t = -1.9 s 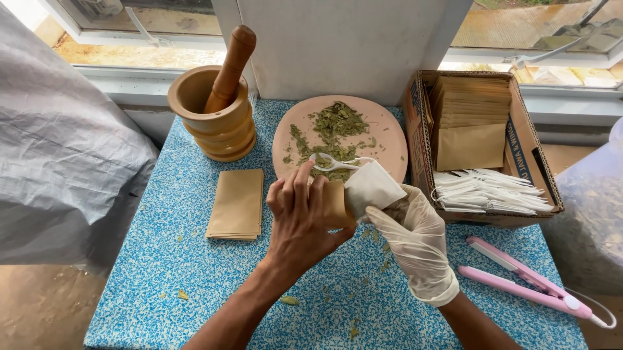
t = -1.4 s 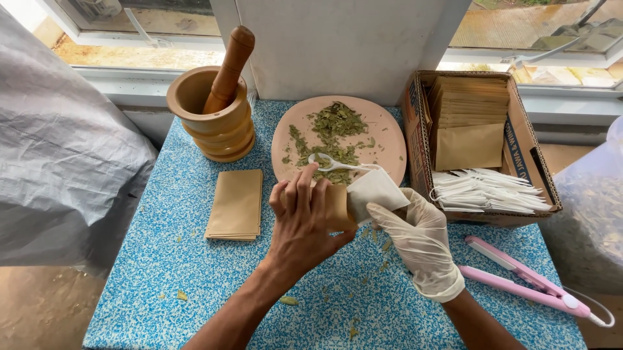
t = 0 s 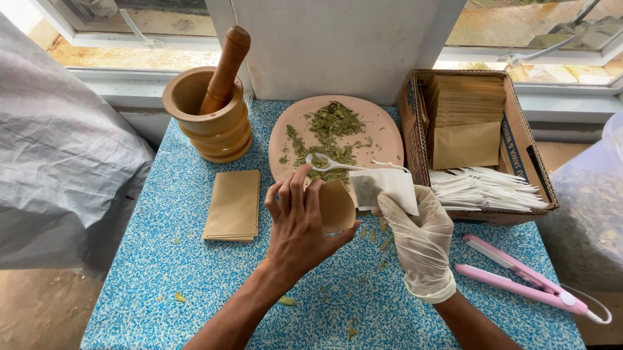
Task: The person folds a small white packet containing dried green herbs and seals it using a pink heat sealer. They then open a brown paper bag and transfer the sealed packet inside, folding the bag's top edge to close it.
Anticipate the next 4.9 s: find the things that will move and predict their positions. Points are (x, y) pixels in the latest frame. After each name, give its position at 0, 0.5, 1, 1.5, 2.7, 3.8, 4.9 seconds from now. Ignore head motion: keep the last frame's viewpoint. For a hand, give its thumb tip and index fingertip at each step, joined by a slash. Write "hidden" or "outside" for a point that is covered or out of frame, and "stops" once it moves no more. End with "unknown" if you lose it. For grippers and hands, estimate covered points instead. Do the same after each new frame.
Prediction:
white herb tea packet: (383, 191) (373, 201) (373, 186) (361, 194) (362, 196) (379, 187) (373, 185)
brown paper bag: (333, 206) (333, 204) (342, 211) (335, 212) (342, 223) (347, 228) (337, 235)
left hand: (360, 229)/(321, 180) (360, 226)/(324, 179) (365, 238)/(337, 184) (343, 206)/(339, 204) (338, 210)/(345, 211) (340, 211)/(343, 203) (330, 201)/(342, 193)
right hand: (380, 200)/(393, 188) (373, 209)/(382, 166) (361, 213)/(363, 205) (349, 215)/(349, 205) (351, 213)/(356, 210) (371, 210)/(375, 197) (364, 210)/(369, 202)

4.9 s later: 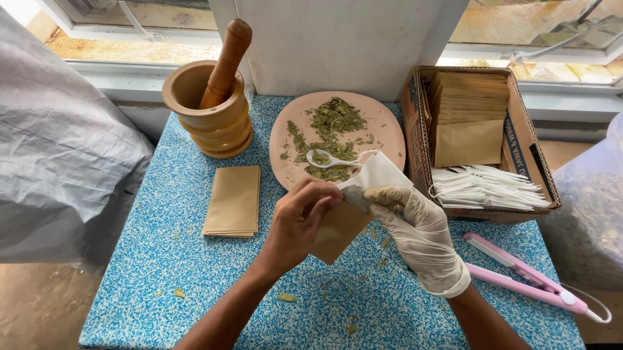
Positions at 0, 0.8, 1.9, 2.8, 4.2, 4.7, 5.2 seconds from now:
white herb tea packet: (375, 182) (370, 181) (388, 202) (389, 202) (384, 219) stops
brown paper bag: (338, 231) (334, 229) (334, 209) (336, 213) (333, 211) stops
left hand: (331, 197)/(343, 189) (331, 194)/(335, 188) (366, 234)/(334, 172) (360, 235)/(345, 173) (353, 225)/(339, 179) (353, 223)/(340, 180) (354, 220)/(344, 181)
right hand: (365, 207)/(371, 198) (356, 208)/(387, 174) (387, 211)/(383, 192) (357, 222)/(369, 204) (368, 226)/(367, 205) (363, 219)/(368, 208) (359, 215)/(366, 211)

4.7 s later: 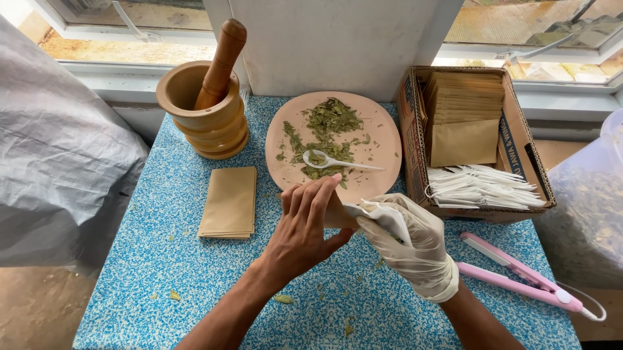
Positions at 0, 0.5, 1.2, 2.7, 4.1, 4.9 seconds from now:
white herb tea packet: (382, 219) (382, 217) (377, 217) (381, 200) (368, 218) (367, 226)
brown paper bag: (331, 212) (328, 211) (325, 211) (328, 219) (327, 236) (327, 216)
left hand: (349, 224)/(336, 180) (351, 221)/(340, 182) (348, 221)/(344, 180) (356, 229)/(357, 194) (354, 264)/(353, 179) (346, 250)/(360, 191)
right hand: (359, 220)/(364, 208) (355, 216)/(362, 211) (355, 214)/(358, 208) (345, 216)/(359, 198) (390, 236)/(389, 217) (362, 245)/(368, 205)

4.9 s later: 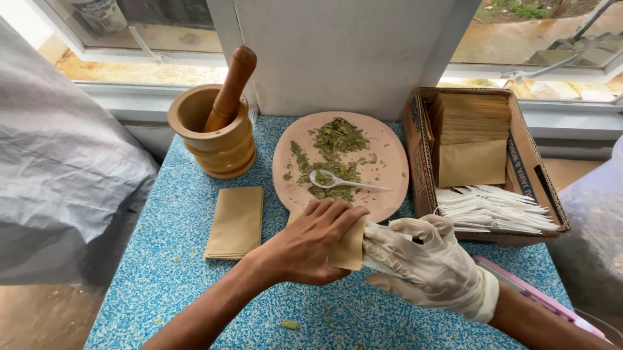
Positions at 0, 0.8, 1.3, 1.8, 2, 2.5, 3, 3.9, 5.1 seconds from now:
brown paper bag: (333, 239) (332, 237) (338, 244) (343, 248) (344, 252) (343, 249) (341, 244) (346, 251) (338, 240)
left hand: (352, 275)/(366, 215) (350, 272)/(366, 214) (359, 275)/(368, 232) (367, 279)/(374, 233) (367, 280)/(375, 239) (367, 277)/(374, 238) (358, 274)/(375, 223) (366, 279)/(378, 238) (354, 267)/(369, 216)
right hand: (368, 270)/(374, 231) (376, 296)/(358, 246) (372, 292)/(352, 250) (372, 305)/(356, 259) (368, 311)/(351, 257) (369, 312)/(355, 257) (372, 307)/(359, 254) (361, 322)/(341, 245) (383, 270)/(389, 221)

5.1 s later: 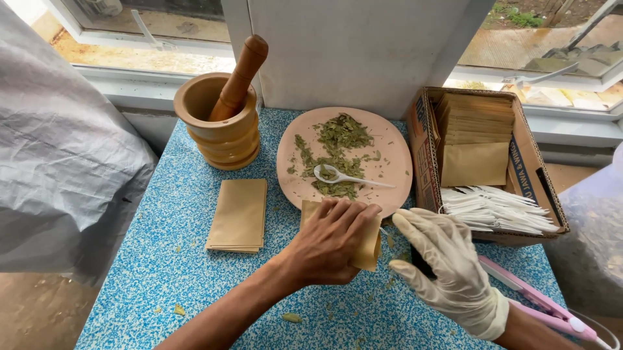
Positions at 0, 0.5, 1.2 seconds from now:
left hand: (358, 261)/(376, 211) (360, 261)/(376, 213) (369, 268)/(380, 227)
right hand: (391, 264)/(399, 216) (380, 282)/(382, 235) (358, 300)/(378, 207)

